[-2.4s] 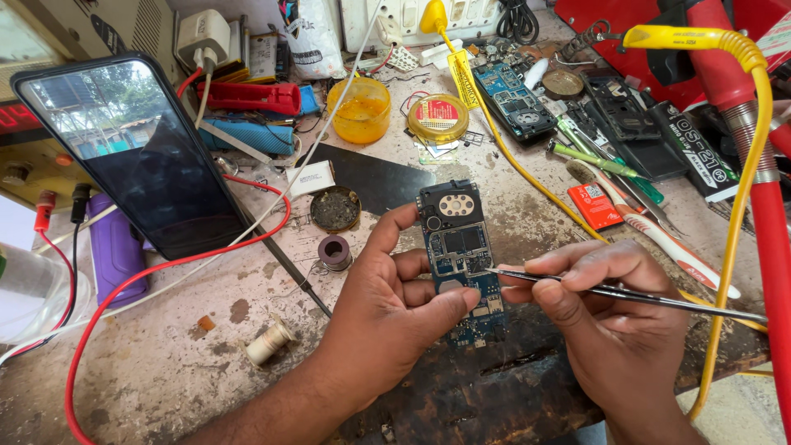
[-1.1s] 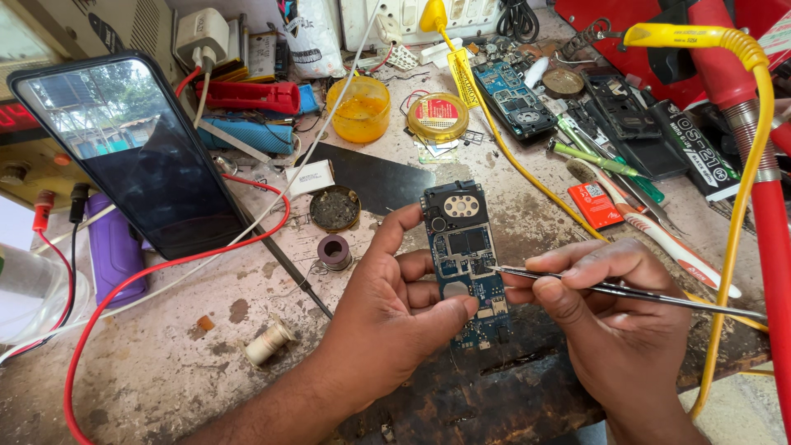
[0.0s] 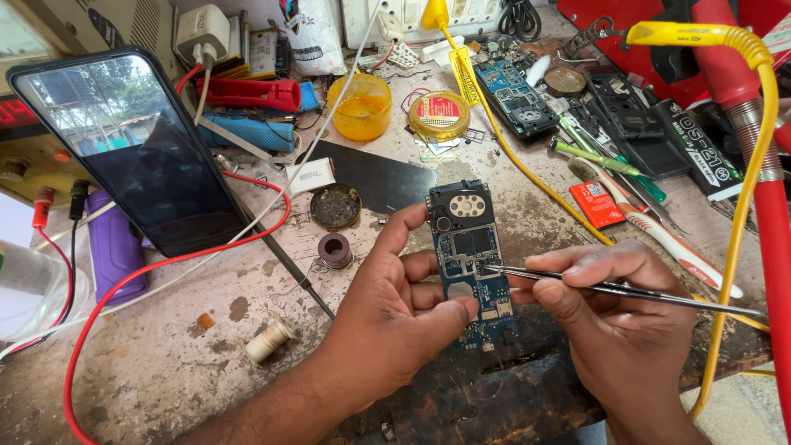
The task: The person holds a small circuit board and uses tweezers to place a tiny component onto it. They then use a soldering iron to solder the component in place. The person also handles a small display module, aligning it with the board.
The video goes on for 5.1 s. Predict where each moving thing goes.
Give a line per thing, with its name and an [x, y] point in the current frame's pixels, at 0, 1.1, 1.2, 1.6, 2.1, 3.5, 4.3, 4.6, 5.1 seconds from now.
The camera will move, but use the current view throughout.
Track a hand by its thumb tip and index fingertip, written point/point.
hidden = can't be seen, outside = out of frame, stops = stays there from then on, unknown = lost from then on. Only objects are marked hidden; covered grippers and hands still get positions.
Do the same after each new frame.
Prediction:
blue phone circuit board with display: [472, 263] [472, 266] [472, 265] [472, 264] [474, 266] [467, 281] [464, 278] [458, 279] [457, 283]
long metal tweezers: [620, 290] [617, 290] [614, 290] [620, 289] [617, 290] [570, 264] [562, 250] [636, 259] [596, 349]
left hand: [466, 306]/[441, 213] [469, 304]/[437, 212] [469, 303]/[433, 211] [470, 303]/[440, 212] [468, 308]/[444, 214] [472, 297]/[467, 249] [463, 282]/[463, 236] [463, 284]/[455, 235] [465, 286]/[454, 241]
right hand: [548, 288]/[574, 274] [545, 286]/[571, 275] [544, 287]/[569, 273] [548, 288]/[574, 273] [546, 288]/[570, 275] [501, 301]/[513, 259] [526, 275]/[508, 252] [683, 248]/[612, 251] [552, 334]/[590, 313]

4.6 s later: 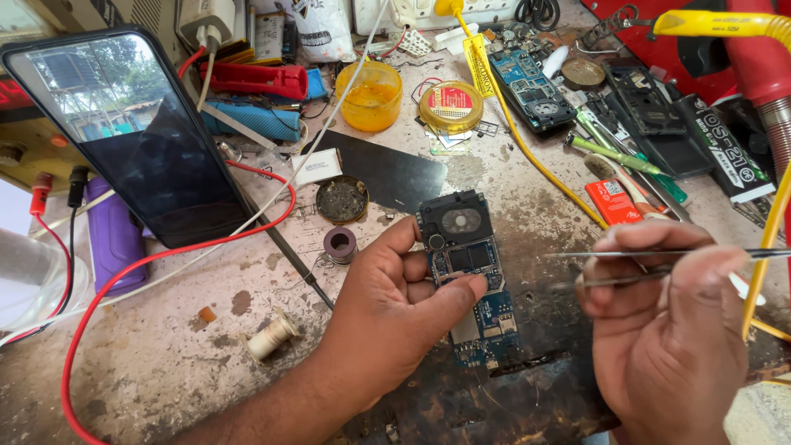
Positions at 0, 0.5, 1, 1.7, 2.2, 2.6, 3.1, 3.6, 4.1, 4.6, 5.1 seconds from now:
long metal tweezers: [661, 262] [615, 355] [615, 357] [617, 359] [623, 360] [627, 358] stops
left hand: [475, 284]/[468, 231] [478, 286]/[467, 238] [482, 287]/[465, 245] [482, 290]/[463, 247] [483, 291]/[465, 243] stops
right hand: [714, 252]/[635, 253] [568, 338]/[610, 317] [559, 340]/[598, 319] [559, 337]/[597, 313] [563, 330]/[603, 313] [557, 329]/[602, 308] [560, 324]/[606, 306] stops

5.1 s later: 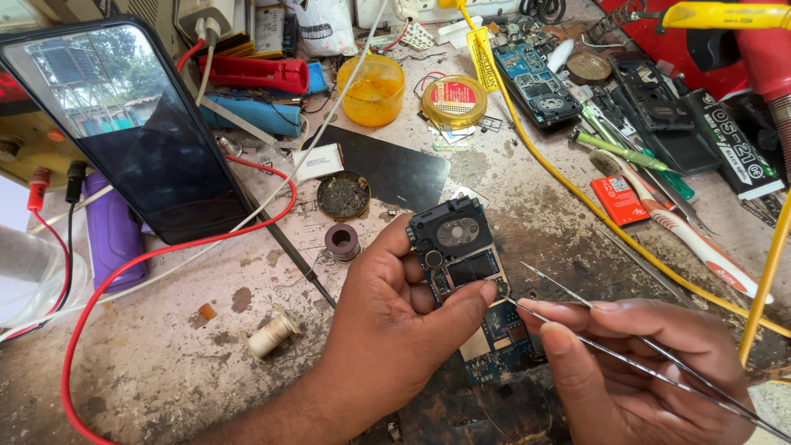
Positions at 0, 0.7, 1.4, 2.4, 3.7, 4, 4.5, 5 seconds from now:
blue phone circuit board with display: [475, 290] [475, 291] [474, 290] [468, 277] [452, 262] [448, 261] [439, 254] [440, 247]
long metal tweezers: [633, 352] [633, 353] [633, 350] [673, 344] [605, 371] [544, 374] [565, 379] [571, 289]
left hand: [489, 295]/[470, 246] [486, 294]/[471, 247] [487, 294]/[469, 247] [466, 264]/[462, 226] [467, 269]/[449, 214] [462, 264]/[441, 213] [451, 254]/[431, 206] [449, 249]/[425, 201]
right hand: [564, 326]/[616, 302] [562, 326]/[617, 303] [561, 324]/[616, 303] [646, 353]/[652, 327] [540, 422]/[566, 374] [487, 424]/[516, 399] [488, 429]/[541, 385] [587, 309]/[558, 277]

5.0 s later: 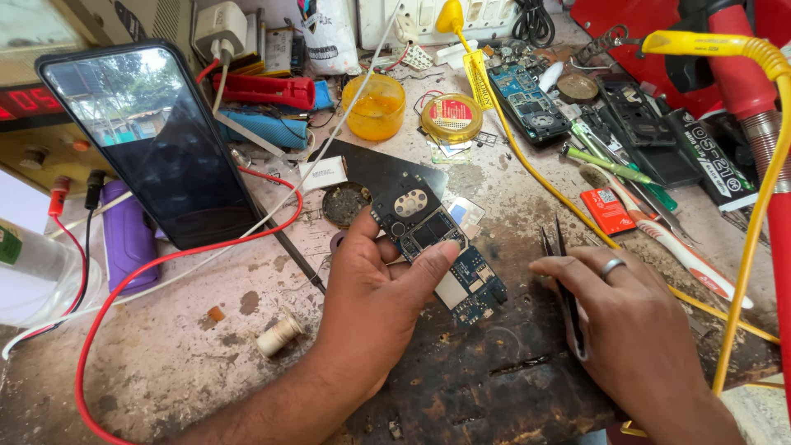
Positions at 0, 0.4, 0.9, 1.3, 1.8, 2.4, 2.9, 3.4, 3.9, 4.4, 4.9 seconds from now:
blue phone circuit board with display: [440, 248] [440, 247] [436, 245] [430, 241] [449, 251] [503, 323] [546, 334] [518, 315] [515, 323] [518, 325] [541, 313]
long metal tweezers: [565, 292] [542, 244] stops
left hand: [448, 249]/[427, 207] [451, 254]/[430, 204] [459, 264]/[421, 207] [454, 258]/[412, 197] [466, 270]/[427, 209] [509, 355]/[493, 248] [510, 354]/[549, 274] [512, 368]/[557, 377] [504, 369]/[553, 374] [508, 372]/[547, 366] [542, 388]/[571, 380]
right hand: [580, 311]/[552, 281] [475, 371]/[519, 291] [509, 342]/[521, 330] [499, 342]/[504, 330] [517, 341]/[521, 329] [542, 309]/[533, 297] [584, 299]/[563, 264] [617, 327]/[588, 284] [576, 339]/[535, 303] [557, 339]/[528, 314] [585, 287]/[566, 262]

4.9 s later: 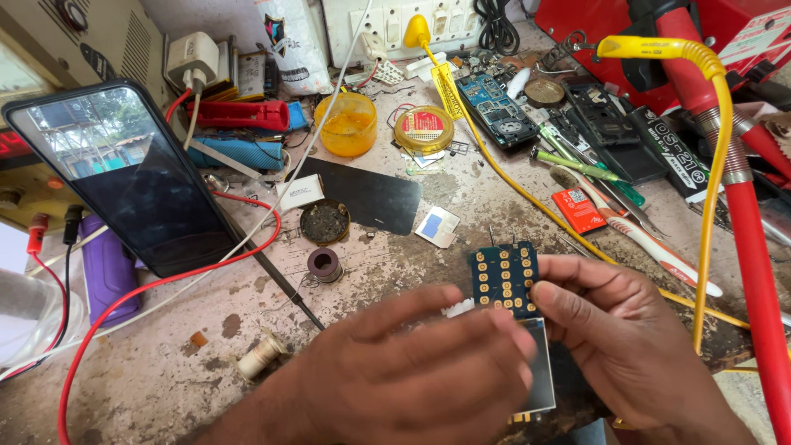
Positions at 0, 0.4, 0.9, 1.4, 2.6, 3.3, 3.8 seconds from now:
blue phone circuit board with display: [512, 316] [463, 342] [466, 341] [467, 345] [462, 303] [458, 293] [458, 297]
left hand: [497, 394]/[522, 384] [436, 272]/[453, 274] [431, 291]/[445, 285] [429, 293]/[442, 287] [412, 266]/[426, 247] stops
right hand: [551, 288]/[533, 264] [480, 308]/[457, 297] [483, 309]/[467, 301] [488, 294]/[488, 285] [511, 332]/[501, 292] [521, 280]/[516, 267] [509, 294]/[488, 258]

